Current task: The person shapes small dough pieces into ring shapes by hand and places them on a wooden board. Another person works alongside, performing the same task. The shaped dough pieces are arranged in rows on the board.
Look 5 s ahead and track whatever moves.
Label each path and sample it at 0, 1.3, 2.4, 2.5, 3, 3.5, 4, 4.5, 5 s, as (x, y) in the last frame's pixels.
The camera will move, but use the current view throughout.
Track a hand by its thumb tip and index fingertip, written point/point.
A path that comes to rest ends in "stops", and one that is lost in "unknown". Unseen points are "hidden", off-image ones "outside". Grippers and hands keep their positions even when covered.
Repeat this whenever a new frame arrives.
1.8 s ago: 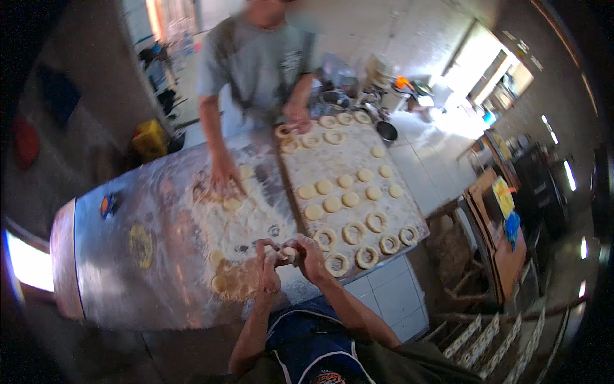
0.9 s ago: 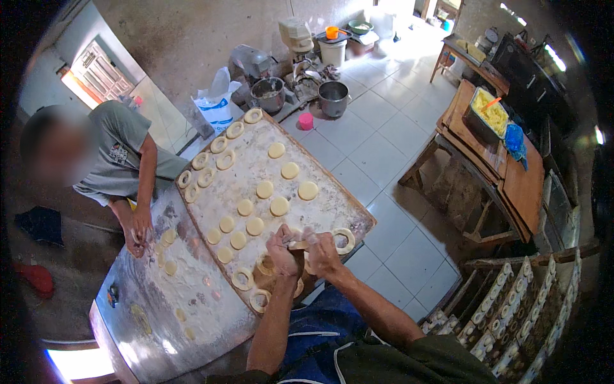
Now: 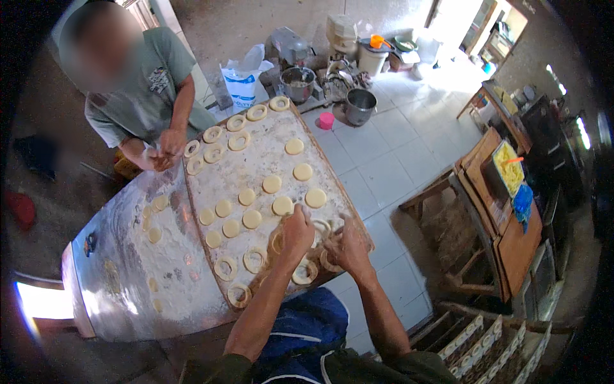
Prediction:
dough piece shaped into a ring: (316, 198) (185, 254) (207, 269) (208, 261) (279, 236) (331, 240) (358, 249) stops
dough piece shaped into a ring: (282, 205) (172, 293) stops
left hand: (304, 214)/(299, 212) (184, 291)/(176, 288) (201, 265)/(198, 257) (203, 261)/(200, 253) (280, 230)/(275, 220) (327, 222)/(331, 218) (351, 228)/(353, 233) (325, 231)/(326, 221) (304, 294)/(300, 280)
right hand: (326, 241)/(337, 222) (193, 251)/(189, 243) (210, 256)/(214, 254) (216, 249)/(215, 256) (279, 228)/(283, 233) (327, 247)/(330, 225) (359, 242)/(357, 242) (367, 256)/(381, 237) (329, 279)/(327, 263)

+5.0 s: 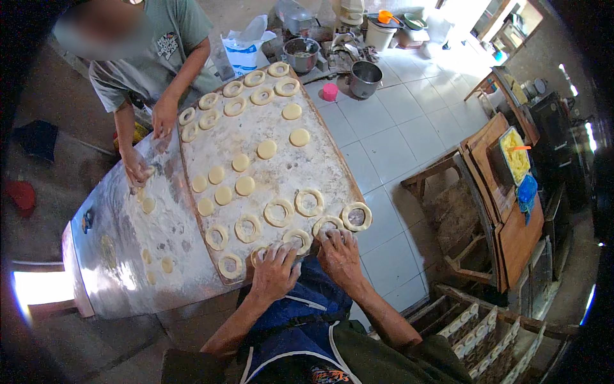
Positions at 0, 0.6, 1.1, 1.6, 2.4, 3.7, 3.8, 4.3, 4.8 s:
dough piece shaped into a ring: (167, 265) (167, 265) (174, 262) (165, 266) (181, 246) (343, 193) (343, 186) (338, 185) (338, 185)
flat dough disc: (224, 195) (224, 195) (224, 195) (224, 195) (224, 195) (224, 195) (224, 195) (224, 195) (205, 211)
left hand: (296, 266)/(293, 250) (277, 266)/(272, 253) (173, 265)/(166, 261) (169, 268)/(171, 263) (178, 244)/(182, 242) (323, 171)/(323, 178) (329, 172)/(324, 167) (261, 196)/(254, 186) (216, 217)/(208, 210)
right hand: (323, 250)/(322, 233) (346, 240)/(348, 220) (288, 240)/(283, 221) (174, 267)/(170, 250) (193, 230)/(195, 244) (338, 202)/(345, 194) (351, 193)/(363, 175) (298, 194)/(297, 175) (252, 196)/(252, 186)

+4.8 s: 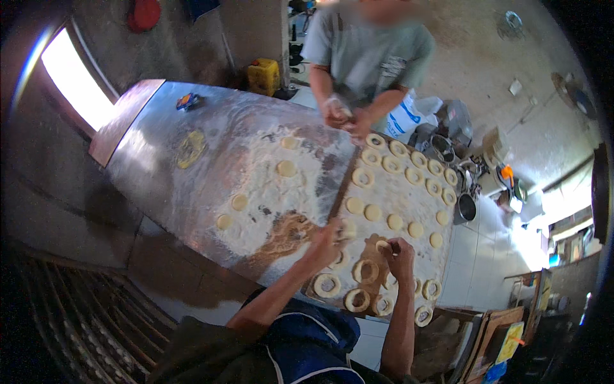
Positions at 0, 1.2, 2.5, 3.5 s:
flat dough disc: (345, 230) (251, 225) stops
dough piece shaped into a ring: (384, 247) (293, 223) (409, 264) (433, 264)
left hand: (341, 238)/(340, 228) (290, 223)/(295, 214) (406, 241)/(408, 244) (432, 259)/(429, 249)
right hand: (377, 248)/(382, 241) (293, 231)/(305, 210) (423, 258)/(405, 272) (441, 277)/(450, 270)

